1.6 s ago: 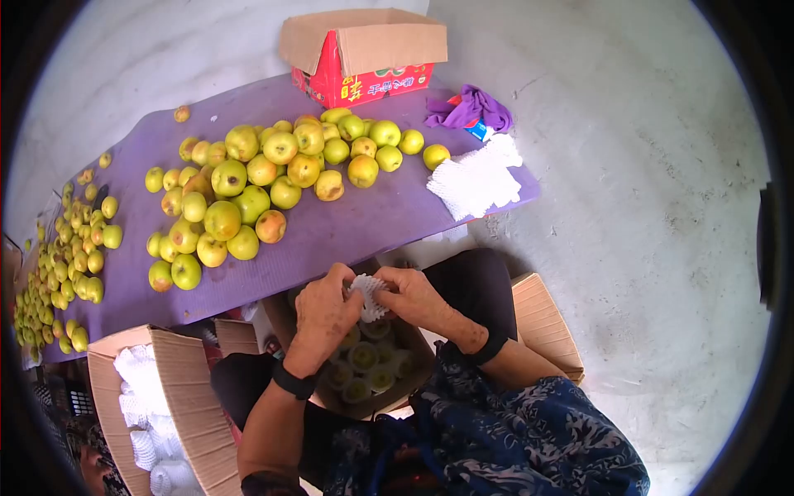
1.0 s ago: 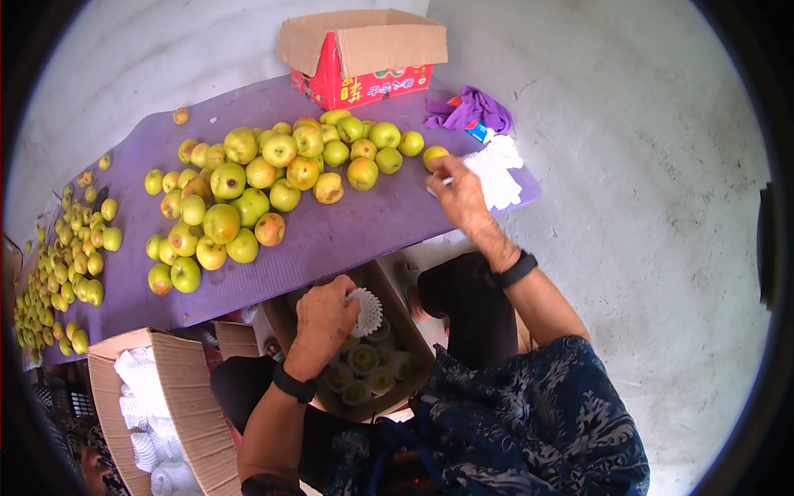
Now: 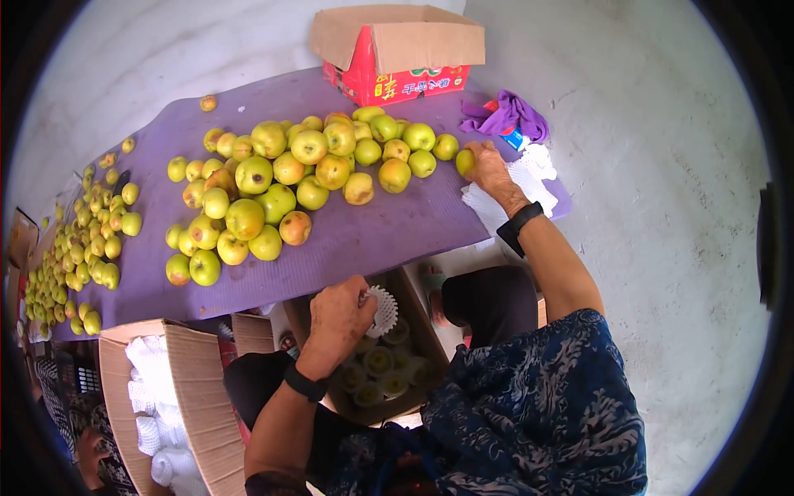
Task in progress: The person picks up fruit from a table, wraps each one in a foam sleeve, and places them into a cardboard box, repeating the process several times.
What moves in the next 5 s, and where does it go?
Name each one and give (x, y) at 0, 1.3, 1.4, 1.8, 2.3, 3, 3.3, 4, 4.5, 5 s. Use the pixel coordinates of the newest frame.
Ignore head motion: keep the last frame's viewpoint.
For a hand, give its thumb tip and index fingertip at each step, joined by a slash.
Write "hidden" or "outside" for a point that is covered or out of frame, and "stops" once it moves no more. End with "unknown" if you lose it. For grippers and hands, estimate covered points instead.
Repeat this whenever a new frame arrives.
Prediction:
green apple: (468, 164) (396, 323) (397, 323) (399, 317) (400, 321) (382, 326) (380, 331) (378, 330) (376, 322) (383, 325)
white foam net sleeve: (381, 311) (374, 299) (375, 299) (377, 315) (379, 323) (380, 313) (381, 328) (382, 331) (378, 320) (387, 327)
left hand: (371, 298)/(361, 291) (379, 298)/(371, 292) (376, 298)/(370, 291) (377, 296)/(373, 292) (376, 307)/(378, 306) (385, 332)/(371, 309) (384, 333)/(373, 307) (381, 327)/(375, 305) (374, 315)/(371, 307) (360, 309)/(364, 312)
right hand: (468, 175)/(466, 148) (409, 329)/(393, 301) (411, 326)/(392, 303) (409, 320)/(395, 300) (404, 328)/(403, 295) (386, 344)/(385, 301) (398, 329)/(389, 307) (401, 313)/(393, 306) (390, 325)/(388, 301) (392, 325)/(387, 301)

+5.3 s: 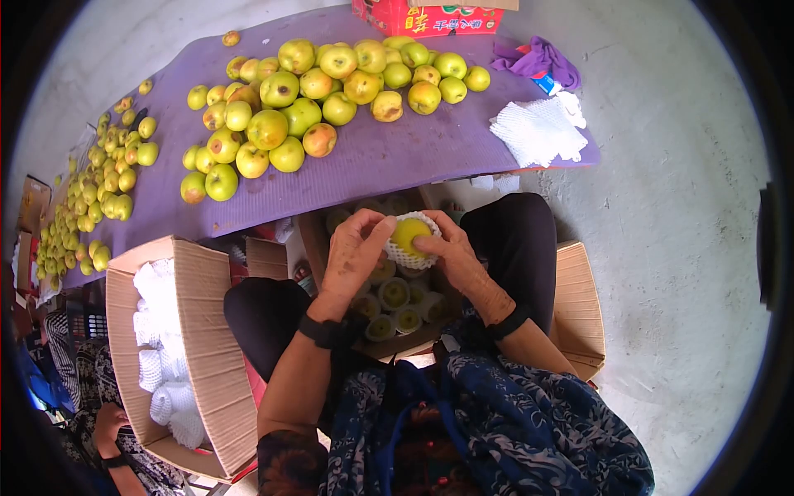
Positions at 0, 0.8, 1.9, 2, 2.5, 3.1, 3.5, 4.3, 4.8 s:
green apple: (411, 237) (399, 222) (407, 222) (409, 222) (413, 215) (397, 236) (399, 237) (390, 235) (386, 237)
white foam net sleeve: (412, 243) (399, 219) (405, 218) (409, 219) (414, 203) (397, 220) (400, 221) (405, 228) (400, 230)
left hand: (390, 221)/(390, 224) (393, 212)/(390, 201) (398, 219)/(399, 191) (401, 224)/(401, 192) (361, 205)/(356, 180) (358, 202)/(400, 201) (366, 203)/(395, 200) (376, 201)/(387, 210) (373, 202)/(383, 216)
right hand: (417, 241)/(414, 219) (417, 237)/(421, 203) (457, 200)/(446, 190) (447, 203)/(432, 195) (419, 223)/(421, 187) (384, 261)/(407, 205) (381, 266)/(410, 211) (416, 242)/(431, 222) (406, 266)/(414, 246)

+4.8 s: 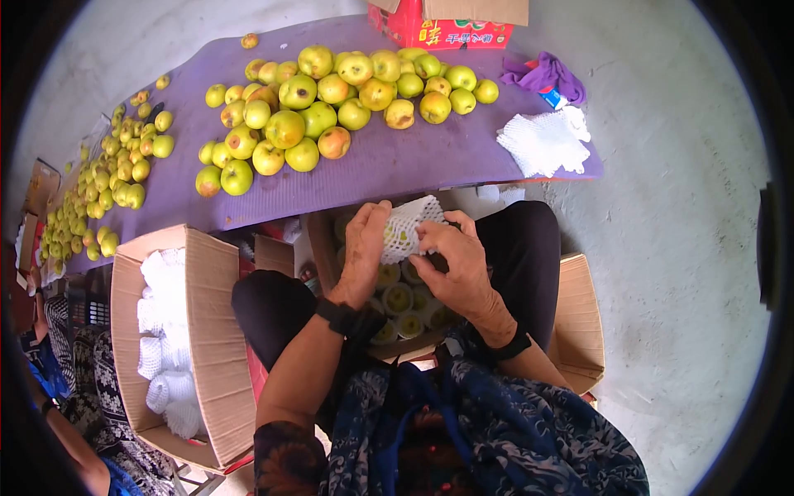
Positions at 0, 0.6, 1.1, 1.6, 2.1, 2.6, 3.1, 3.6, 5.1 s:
green apple: (395, 236) (400, 237) (406, 237) (407, 232) (410, 232) (413, 231) (418, 237) (417, 232) (412, 223)
left hand: (383, 202)/(393, 216) (386, 205)/(394, 219) (381, 203)/(390, 215) (389, 212)/(402, 211) (392, 208)/(407, 209) (385, 205)/(408, 212) (395, 210)/(416, 224) (386, 202)/(412, 204) (376, 199)/(404, 194)
right hand: (413, 263)/(421, 244) (413, 251)/(420, 237) (402, 271)/(397, 237) (397, 278)/(399, 224) (406, 276)/(404, 220) (421, 251)/(420, 216) (412, 266)/(424, 215) (412, 264)/(435, 202) (437, 243)/(440, 223)

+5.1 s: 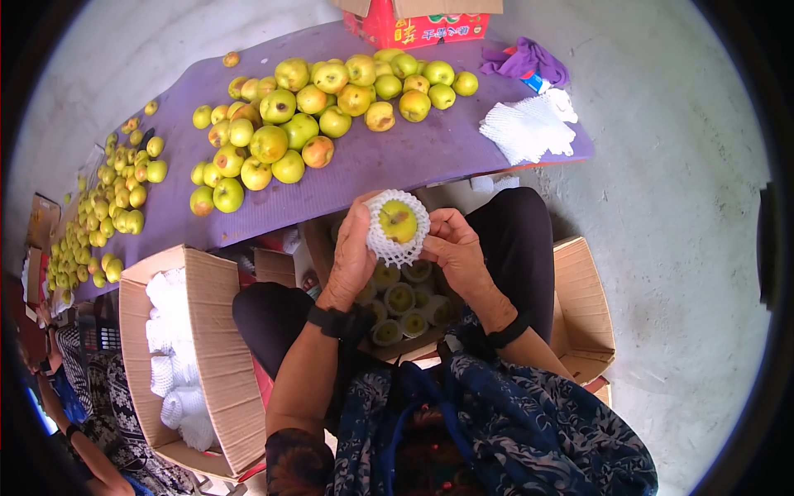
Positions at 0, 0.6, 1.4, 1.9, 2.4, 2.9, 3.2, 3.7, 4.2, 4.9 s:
green apple: (397, 223) (407, 223) (414, 232) (409, 228) (382, 202) (363, 201) (389, 229) (393, 270) (400, 235) hidden
white foam net sleeve: (397, 228) (404, 226) (413, 233) (408, 231) (380, 204) (360, 204) (385, 231) (393, 271) (399, 237) hidden
left hand: (358, 203)/(386, 195) (369, 208)/(394, 195) (396, 223)/(403, 201) (394, 224)/(402, 204) (372, 204)/(365, 179) (348, 199)/(347, 180) (302, 190)/(306, 179) (283, 191)/(293, 180) (284, 196)/(293, 183) (295, 205)/(303, 192)
right hand: (424, 240)/(426, 220) (386, 266)/(424, 193) (401, 261)/(425, 194) (400, 266)/(424, 189) (390, 214)/(388, 193) (364, 204)/(363, 189) (391, 232)/(387, 220) (394, 270)/(394, 265) (393, 252)/(395, 236) (391, 225)/(391, 208)

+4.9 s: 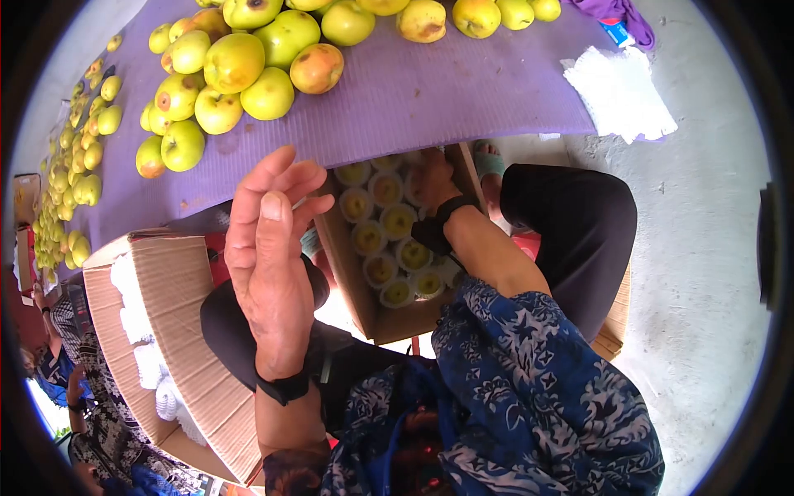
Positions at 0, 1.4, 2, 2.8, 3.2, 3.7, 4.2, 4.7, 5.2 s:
white foam net sleeve: hidden hidden hidden hidden hidden hidden (604, 85) (603, 25) (446, 185)
left hand: (266, 194)/(285, 152) (341, 205)/(361, 176) (350, 211)/(369, 178) (363, 175)/(381, 162) (394, 178)/(406, 169) (402, 194)/(409, 180) (417, 206)/(414, 189) (410, 201)/(405, 180) (367, 177)/(379, 150)
right hand: (412, 163)/(414, 141) (410, 162)/(409, 150) (409, 162)/(410, 146) (427, 186)/(415, 182) (461, 204)/(457, 186) (604, 118)/(604, 107) (594, 109)/(593, 96) (622, 84)/(626, 59) (482, 168)/(473, 164)

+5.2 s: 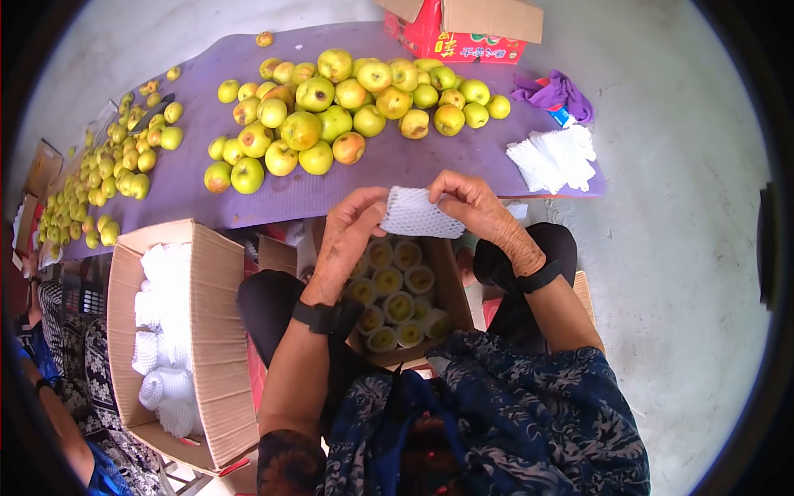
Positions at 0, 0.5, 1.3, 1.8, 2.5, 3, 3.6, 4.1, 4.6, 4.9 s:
white foam net sleeve: (421, 213) (404, 243) (394, 254) (396, 250) (390, 240) (389, 238) (390, 228) (401, 252) (404, 242) (409, 237)
yellow blemished apple: (414, 124) (414, 124) (414, 124) (414, 132) (424, 143) (423, 189) (404, 253) (420, 242) (417, 252) (418, 249)
left hand: (379, 203)/(385, 193) (398, 231)/(404, 220) (387, 243)/(379, 240) (389, 240)/(380, 236) (381, 229)/(375, 223) (384, 224)/(375, 218) (391, 230)/(379, 223) (393, 249)/(391, 236) (405, 243)/(405, 232) (415, 253)/(404, 228)
right hand: (442, 207)/(436, 202) (414, 232)/(408, 228) (425, 141)/(436, 109) (410, 143)/(418, 115) (413, 154)/(433, 130) (430, 186)/(421, 174) (407, 264)/(396, 236) (422, 241)/(417, 229) (404, 272)/(425, 232) (407, 271)/(427, 219)

